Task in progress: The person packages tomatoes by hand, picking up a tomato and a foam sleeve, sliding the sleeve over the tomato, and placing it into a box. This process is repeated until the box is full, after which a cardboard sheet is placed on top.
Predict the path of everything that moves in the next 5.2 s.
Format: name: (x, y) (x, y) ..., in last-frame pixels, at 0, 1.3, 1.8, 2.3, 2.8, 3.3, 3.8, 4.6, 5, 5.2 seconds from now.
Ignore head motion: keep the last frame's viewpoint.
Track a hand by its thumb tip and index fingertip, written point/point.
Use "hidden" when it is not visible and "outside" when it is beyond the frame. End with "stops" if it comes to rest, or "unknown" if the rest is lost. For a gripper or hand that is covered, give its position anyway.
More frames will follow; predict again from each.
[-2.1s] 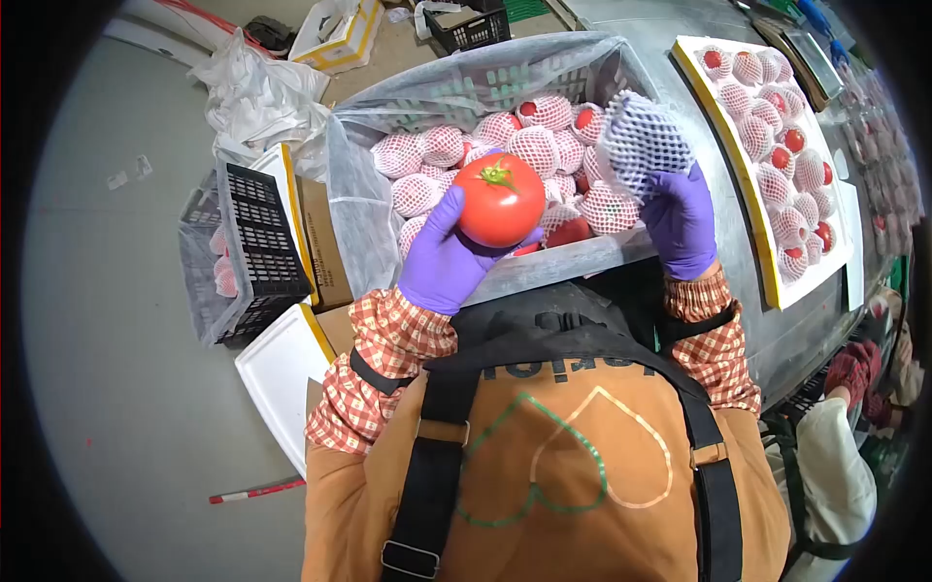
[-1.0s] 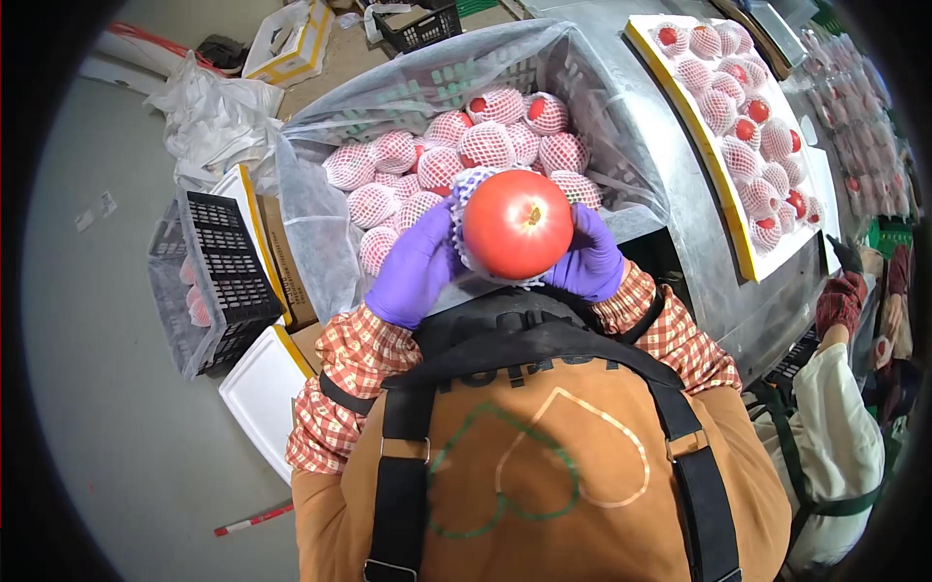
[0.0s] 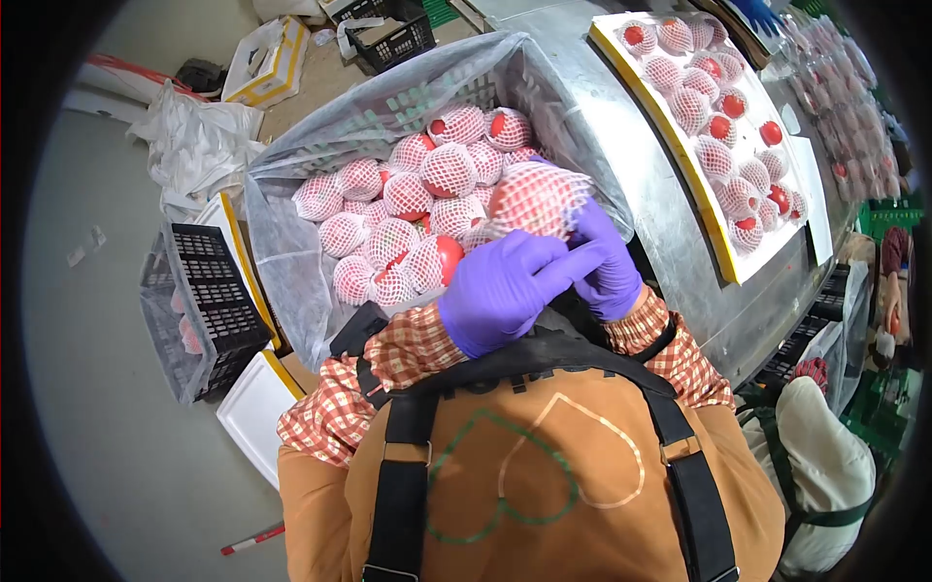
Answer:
red tomato: (536, 204) (754, 132) stops
white foam net sleeve: (539, 201) (756, 129) stops
red tomato: (449, 170) (464, 167) (422, 222) (371, 239) (395, 243) (377, 241) (400, 238) (481, 222) (510, 238) (542, 214)
white foam net sleeve: (449, 169) (468, 159) (424, 182) (466, 238) (473, 247) (476, 248) (437, 187) (449, 264) (449, 226) (538, 195)
left hand: (542, 277)/(592, 253) (469, 168)/(448, 131) (462, 258)/(378, 175) (306, 237)/(371, 201) (329, 240)/(389, 202) (305, 234)/(380, 203) (369, 247)/(407, 212) (416, 239)/(453, 226) (446, 216)/(402, 156) (526, 243)/(550, 204)
right hand: (549, 238)/(542, 191) (595, 169)/(591, 131) (449, 183)/(438, 169) (530, 208)/(491, 202) (497, 240)/(466, 216) (521, 267)/(496, 221) (428, 278)/(408, 181) (534, 216)/(478, 196) (552, 267)/(508, 188) (542, 256)/(532, 162)

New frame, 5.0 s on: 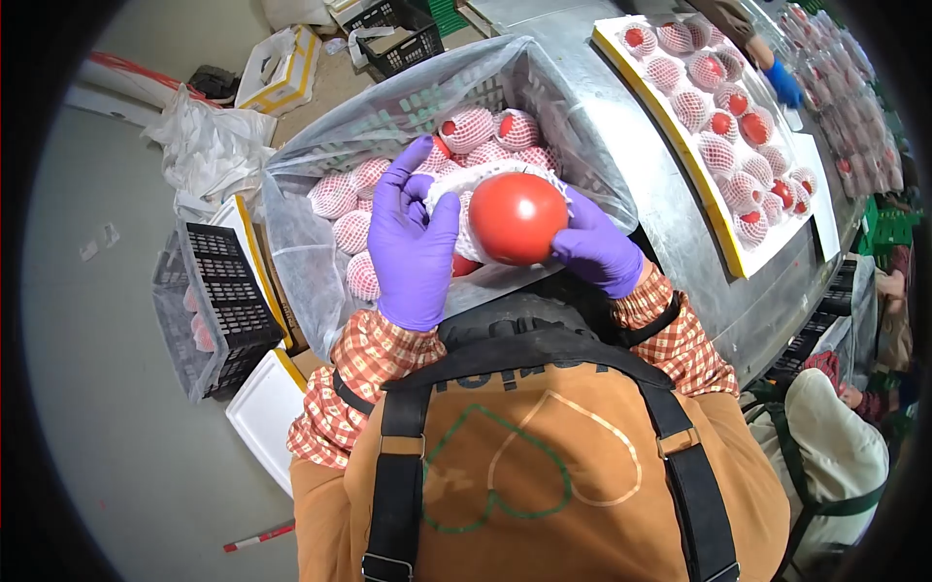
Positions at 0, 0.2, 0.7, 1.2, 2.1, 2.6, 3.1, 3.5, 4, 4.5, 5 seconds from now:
red tomato: (517, 218) (545, 193) (693, 115) (737, 99) hidden hidden hidden hidden hidden hidden hidden
white foam net sleeve: (460, 207) (541, 175) (691, 106) (739, 96) hidden hidden hidden hidden hidden hidden hidden
tomato in foam net: hidden hidden hidden (409, 243) (406, 202) (235, 313) (183, 313) stops
tomato in foam net: (446, 258) (446, 258) (446, 258) (446, 258) (446, 258) (446, 258) (446, 258) (446, 258) (453, 252) (409, 223) (227, 328)
left hand: (457, 198)/(416, 145) (532, 221)/(552, 177) (432, 242)/(425, 205) (416, 250)/(389, 214) (354, 215)/(367, 187) (191, 359)/(199, 338) (191, 276)/(191, 261) (350, 198)/(357, 174) (469, 270)/(464, 254) (385, 218)/(409, 202) (204, 354)/(213, 324)
right hand: (557, 242)/(515, 176) (548, 234)/(537, 150) (717, 121)/(693, 110) (740, 99)/(732, 95) (534, 216)/(512, 190) (497, 234)/(483, 218) (494, 231)/(481, 216) (492, 235)/(471, 215) (518, 245)/(486, 218) (512, 250)/(478, 226) (509, 251)/(476, 237)

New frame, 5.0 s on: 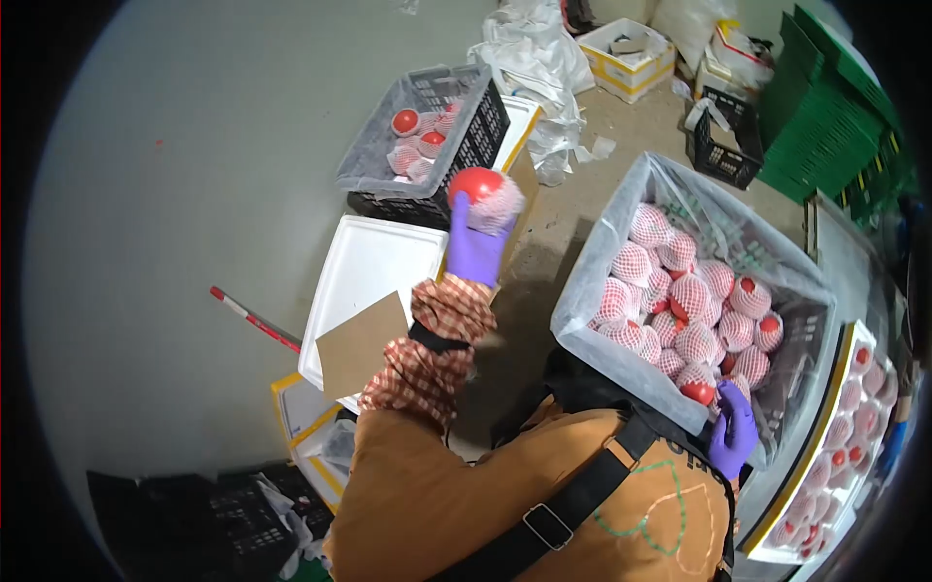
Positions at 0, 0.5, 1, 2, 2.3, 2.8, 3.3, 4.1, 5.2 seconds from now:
tomato in foam net: (485, 199) (390, 162) hidden hidden hidden hidden hidden hidden (399, 141)
tomato in foam net: (735, 388) (735, 388) (735, 388) (735, 388) (737, 404) (723, 309) (435, 181) hidden hidden
left hand: (457, 196)/(482, 184) (360, 172)/(370, 172) (593, 134)/(597, 117) (733, 390)/(746, 357) (723, 420)/(745, 358) (708, 317)/(711, 300) (424, 176)/(432, 175) (609, 143)/(619, 134) (650, 360)/(661, 328)
right hand: (726, 416)/(727, 390) (729, 413)/(729, 383) (727, 412)/(731, 385) (776, 441)/(787, 417) (774, 441)/(786, 416) (771, 439)/(781, 414) (766, 428)/(773, 400) (765, 419)/(772, 399) (762, 433)/(774, 408)

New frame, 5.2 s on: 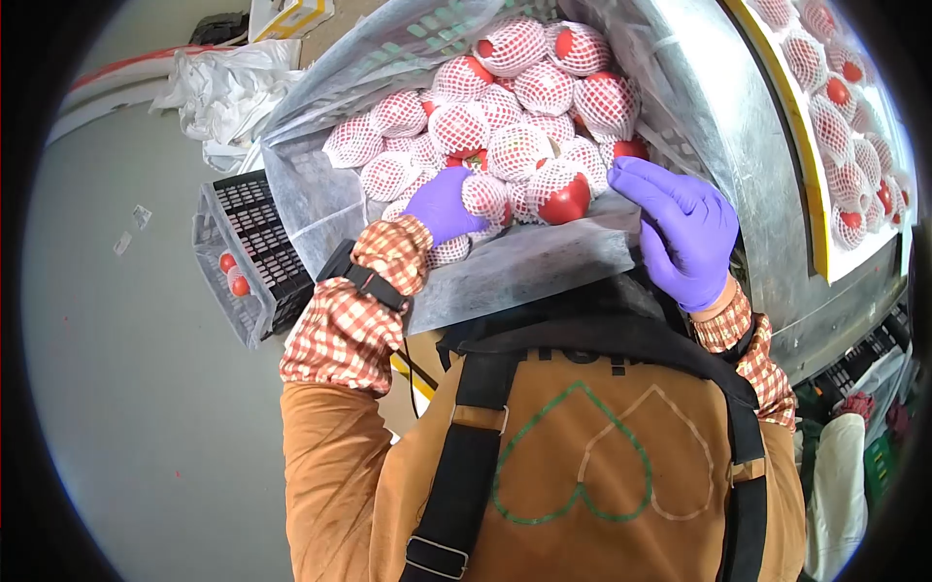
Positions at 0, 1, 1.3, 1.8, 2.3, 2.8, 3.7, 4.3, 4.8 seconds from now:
tomato in foam net: (239, 284) (239, 284) (243, 280) (252, 272) (291, 273) stops
tomato in foam net: (482, 204) (257, 317) (235, 301) (236, 283) (236, 283) (235, 278) (242, 253) (246, 258) (238, 272)
left hand: (484, 229)/(468, 185) (236, 339)/(240, 328) (219, 320)/(224, 312) (244, 284)/(243, 266) (284, 279)/(284, 268) (248, 278)/(227, 274) (236, 235)/(230, 240) (245, 243)/(238, 241) (233, 263)/(231, 260)
right hand: (652, 215)/(622, 178) (431, 314)/(416, 267) (305, 325)/(302, 271) (333, 276)/(310, 238) unknown

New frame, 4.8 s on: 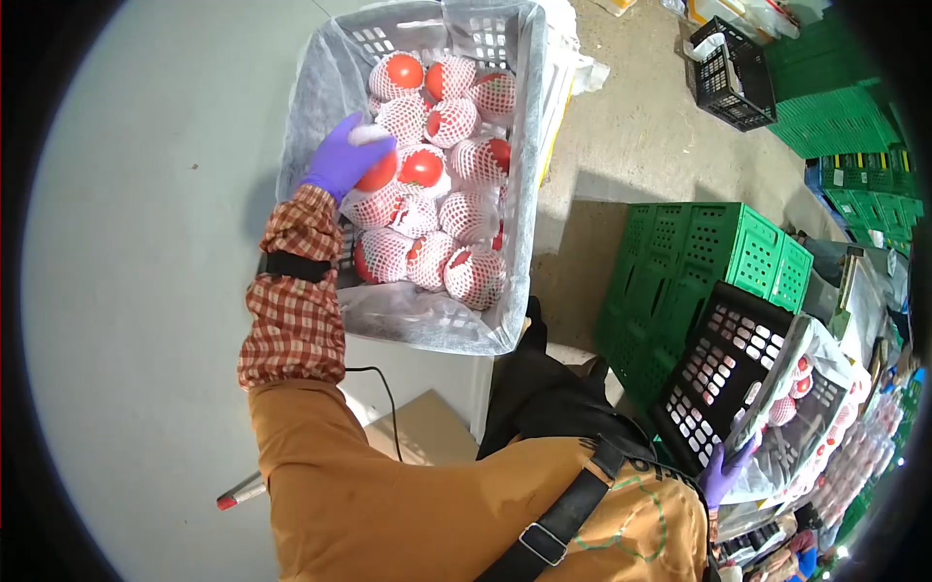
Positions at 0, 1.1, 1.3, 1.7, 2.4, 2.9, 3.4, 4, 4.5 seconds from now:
tomato in foam net: (398, 76) (398, 76) (398, 76) (398, 76) (398, 76) (398, 76) (401, 83) (382, 87) hidden
tomato in foam net: (371, 160) (495, 78) stops
left hand: (388, 141)/(359, 119) (505, 112)/(476, 96) (506, 131)/(480, 107) (495, 151)/(477, 139) (496, 57)/(477, 58) (500, 92)/(476, 76) (462, 90)/(447, 88) (407, 88)/(401, 69) (417, 70)/(408, 53)
right hand: (723, 448)/(755, 435) (724, 449)/(753, 435) (724, 448)/(752, 434) (723, 444)/(746, 429) (721, 451)/(746, 436) (718, 447)/(738, 428) (720, 450)/(738, 432) (717, 454)/(731, 438) (715, 444)/(738, 428)

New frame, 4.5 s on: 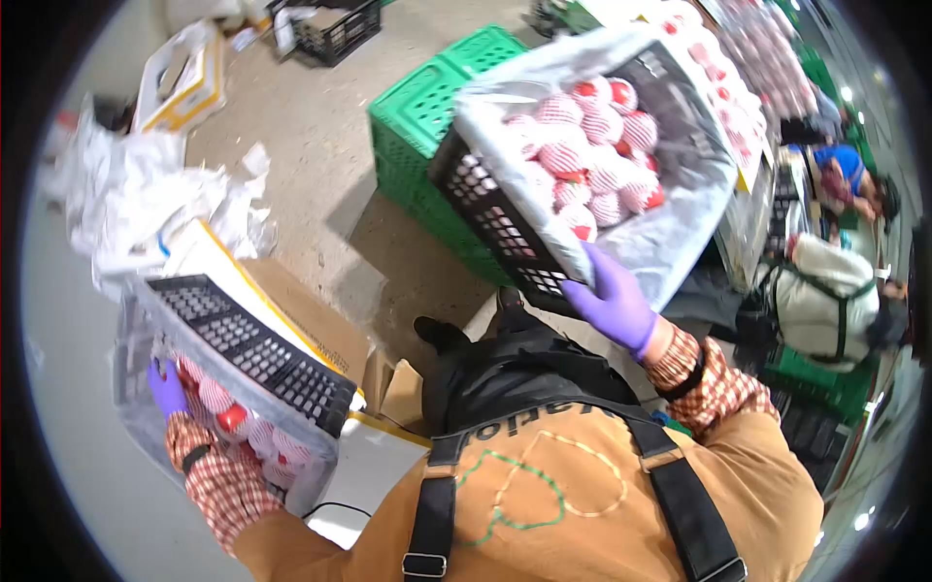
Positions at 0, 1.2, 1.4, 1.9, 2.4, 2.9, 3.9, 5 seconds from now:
tomato in foam net: hidden (572, 113) (572, 113) (574, 95) (632, 98) (410, 283) (173, 344) hidden
left hand: (165, 360)/(154, 356) (555, 187)/(531, 178) (583, 170)/(560, 161) (603, 95)/(611, 80) (674, 127)/(664, 68) (515, 333)/(375, 264) (174, 336)/(147, 352) outside
right hand: (567, 289)/(575, 241) (742, 208)/(742, 186) (733, 183)/(731, 161) (716, 181)/(715, 162) (719, 180)/(719, 161) (697, 201)/(688, 179) (589, 245)/(588, 211) (579, 259)/(568, 204)

